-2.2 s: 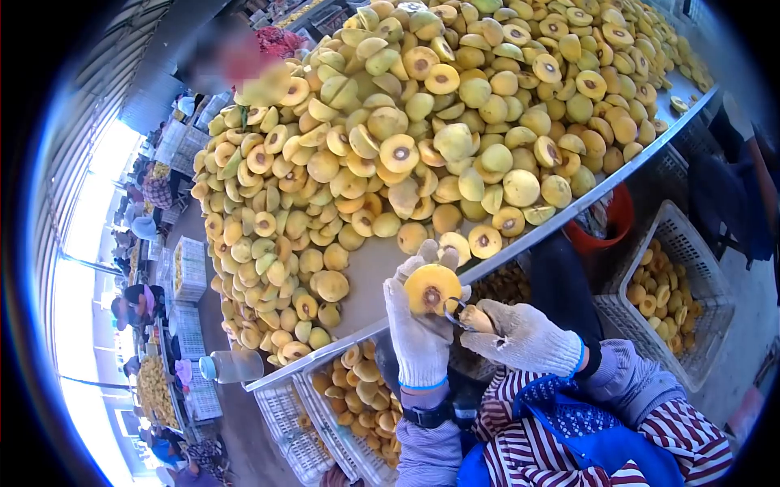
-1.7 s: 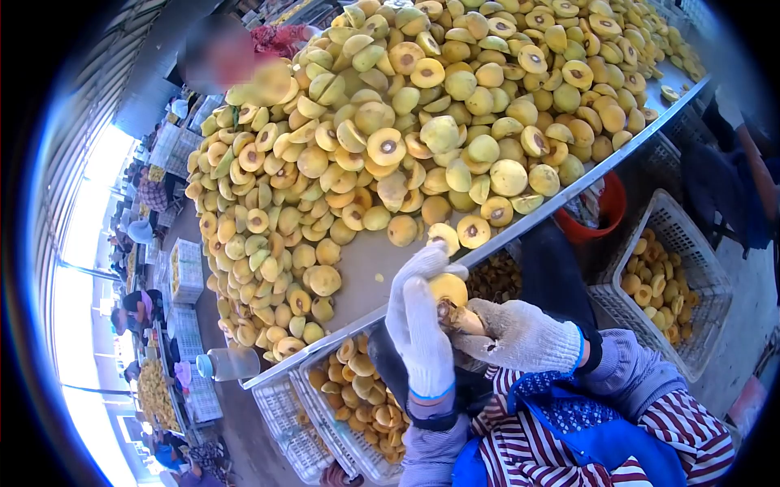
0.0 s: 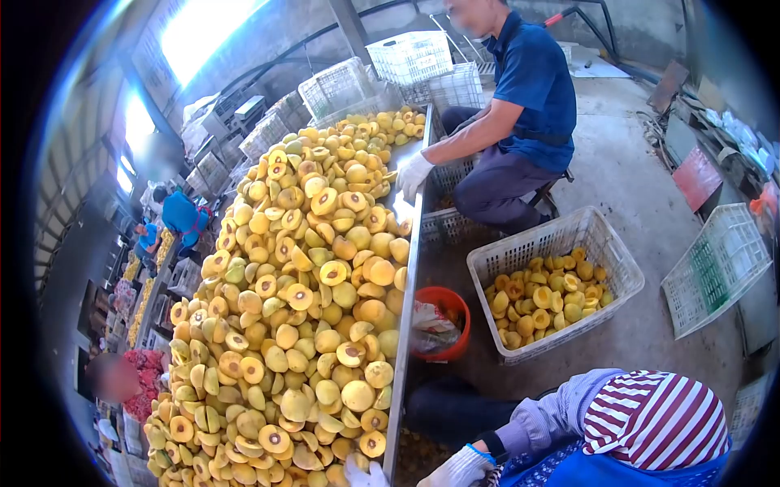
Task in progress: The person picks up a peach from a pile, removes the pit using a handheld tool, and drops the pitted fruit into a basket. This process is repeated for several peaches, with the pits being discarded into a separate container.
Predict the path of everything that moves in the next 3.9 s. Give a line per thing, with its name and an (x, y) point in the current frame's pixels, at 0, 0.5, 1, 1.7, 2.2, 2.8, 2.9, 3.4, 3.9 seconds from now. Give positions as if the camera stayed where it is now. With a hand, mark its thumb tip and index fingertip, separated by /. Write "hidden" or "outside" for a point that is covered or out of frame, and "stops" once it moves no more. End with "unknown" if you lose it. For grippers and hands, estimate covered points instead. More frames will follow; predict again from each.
yellow peach half: (358, 464) outside outside outside outside outside outside outside outside
left hand: (374, 465)/(351, 460) outside outside outside outside outside outside outside outside

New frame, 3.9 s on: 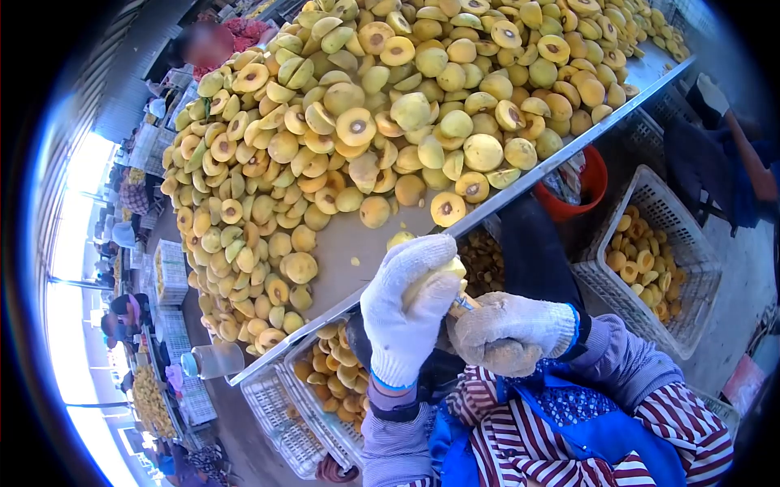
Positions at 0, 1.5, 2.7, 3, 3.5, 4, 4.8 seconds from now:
pitting tool with metal loop: (463, 303) (449, 318) (432, 275) (432, 284) (471, 231) (451, 296) (481, 317)
yellow peach half: (444, 278) (427, 275) hidden hidden hidden hidden hidden
orange-yellow peach half: (374, 211) (374, 211) (398, 256) (410, 274) (439, 288) (424, 286) (469, 290)
left hand: (458, 279)/(440, 248) (370, 260)/(409, 237) (346, 243)/(387, 224) (356, 271)/(391, 239) (433, 289)/(415, 248) (375, 290)/(396, 253) (458, 309)/(464, 260)
right hand: (459, 334)/(480, 353) (472, 354)/(457, 362) (427, 300)/(433, 284) (431, 308)/(440, 286) (455, 265)/(449, 256) (447, 323)/(448, 296) (477, 345)/(493, 361)

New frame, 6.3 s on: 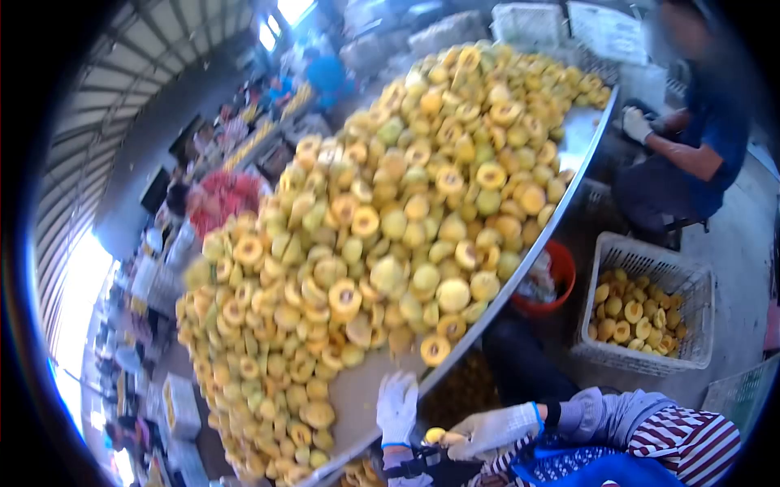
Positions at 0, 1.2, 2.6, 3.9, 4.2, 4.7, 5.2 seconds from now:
pitting tool with metal loop: (448, 438) (440, 435) (443, 446) (444, 427) (446, 413) (438, 438) (438, 436)
greenish-yellow peach half: hidden (404, 427) (421, 443) (418, 428) (421, 436) (411, 435) (412, 431)
left hand: (405, 388)/(404, 380) (373, 426)/(396, 399) (369, 443)/(427, 414) (404, 433)/(392, 401) (429, 438)/(413, 411) (376, 443)/(387, 414) (396, 453)/(382, 417)
right hand: (451, 454)/(465, 458) (441, 450)/(450, 438) (451, 460)/(451, 444) (444, 449)/(440, 449) (440, 436)/(438, 433) (440, 456)/(436, 439) (434, 457)/(437, 460)

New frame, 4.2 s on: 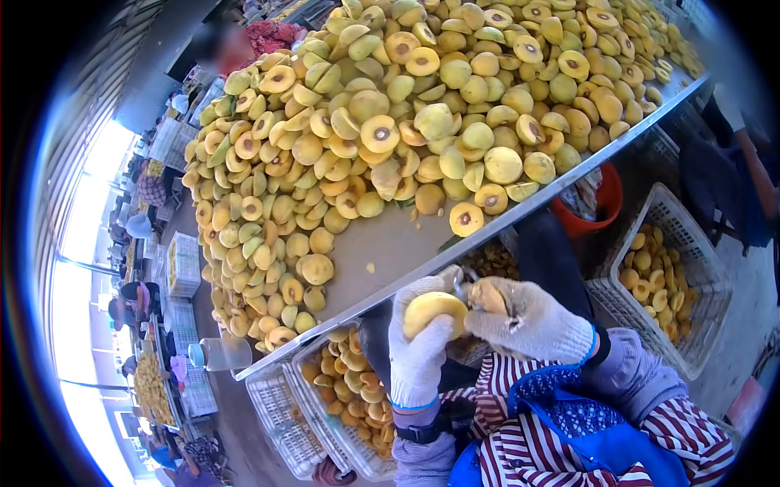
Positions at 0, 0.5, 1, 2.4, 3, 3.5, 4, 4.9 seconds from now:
pitting tool with metal loop: (480, 293) (456, 324) (459, 322) (462, 330) (452, 332) (507, 290) (481, 286) (472, 249)
large pale yellow peach half: (434, 121) (434, 121) (434, 121) (434, 121) (434, 121) (420, 187) (408, 244) (430, 296)
left hand: (449, 322)/(437, 280) (382, 312)/(403, 276) (408, 332)/(399, 277) (384, 300)/(447, 264) (338, 339)/(328, 331) (469, 129)/(453, 98) (406, 236)/(399, 224) (423, 302)/(411, 261)
right hand: (466, 322)/(461, 317) (453, 349)/(452, 326) (449, 350)/(448, 354) (466, 355)/(454, 368) (461, 359)/(476, 369) (505, 316)/(518, 331) (475, 306)/(475, 319) (453, 283)/(453, 272)

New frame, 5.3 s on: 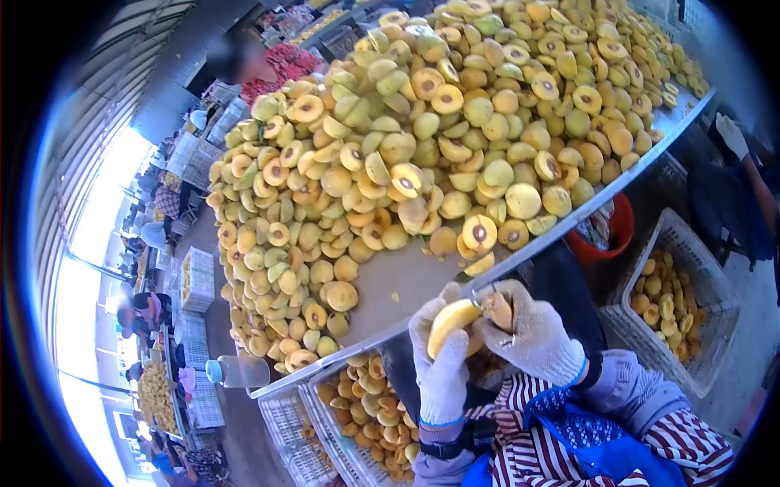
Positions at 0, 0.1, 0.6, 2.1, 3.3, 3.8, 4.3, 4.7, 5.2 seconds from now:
pitting tool with metal loop: (494, 307) (494, 305) (488, 337) (491, 351) (502, 348) (501, 348) (509, 356) (509, 375) (502, 368)
large pale yellow peach half: (453, 326) (457, 327) (449, 332) (461, 342) (486, 325) (499, 327) (506, 332) (505, 348) (504, 349)
left hand: (462, 331)/(442, 300) (469, 332)/(445, 306) (464, 333)/(434, 304) (474, 345)/(460, 307) (494, 321)/(480, 300) (491, 316)/(489, 300) (497, 327)/(502, 303) (509, 359)/(500, 313) (461, 338)/(493, 308)
right hand: (477, 323)/(487, 293) (479, 324)/(489, 296) (474, 372)/(471, 347) (488, 381)/(501, 397) (491, 371)/(516, 388) (493, 371)/(504, 388) (508, 375)/(517, 395) (510, 386)/(521, 405) (501, 392)/(510, 409)

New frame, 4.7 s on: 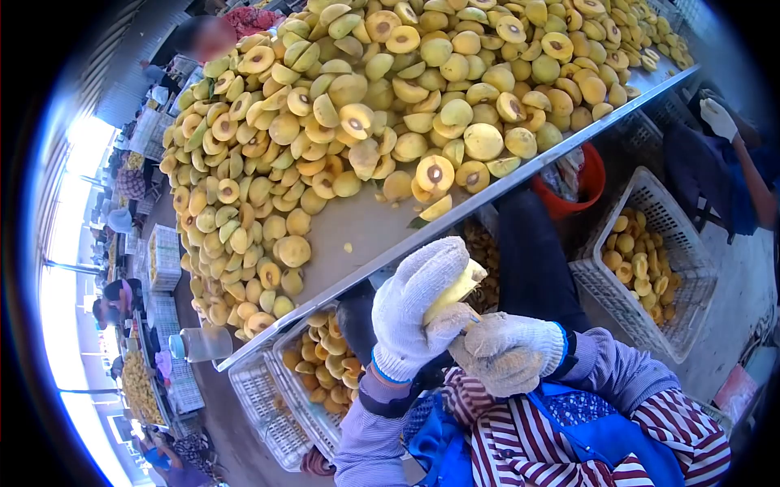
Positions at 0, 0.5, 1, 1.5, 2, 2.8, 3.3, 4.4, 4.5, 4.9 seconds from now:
pitting tool with metal loop: (467, 325) (458, 317) (441, 331) (404, 345) (402, 349) (404, 312) (412, 300) (445, 283) (436, 287) (445, 231)
large pale yellow peach half: (456, 289) (459, 290) (390, 305) (342, 421) hidden hidden hidden hidden hidden hidden
orange-yellow peach half: (435, 173) (435, 173) (435, 173) (435, 173) (435, 173) (435, 173) (435, 173) (378, 225) (380, 236) (390, 245)
yellow peach half: (436, 208) (436, 208) (436, 208) (436, 208) (436, 208) (436, 208) (436, 208) (356, 206) (355, 209) (346, 227)
left hand: (464, 304)/(451, 249) (403, 278)/(445, 246) (336, 304)/(363, 272) (345, 416)/(334, 417) (351, 379)/(350, 372) (329, 335)/(328, 335) (390, 242)/(376, 222) (388, 225)/(379, 216) (368, 225)/(362, 218) (412, 299)/(405, 273)
right hand: (469, 338)/(484, 362) (459, 346)/(471, 367) (445, 375)/(455, 379) (407, 377)/(422, 379) (403, 380)/(418, 382) (409, 340)/(417, 341) (419, 322)/(422, 330) (438, 309)/(442, 314) (433, 315)/(436, 319) (440, 261)/(439, 267)

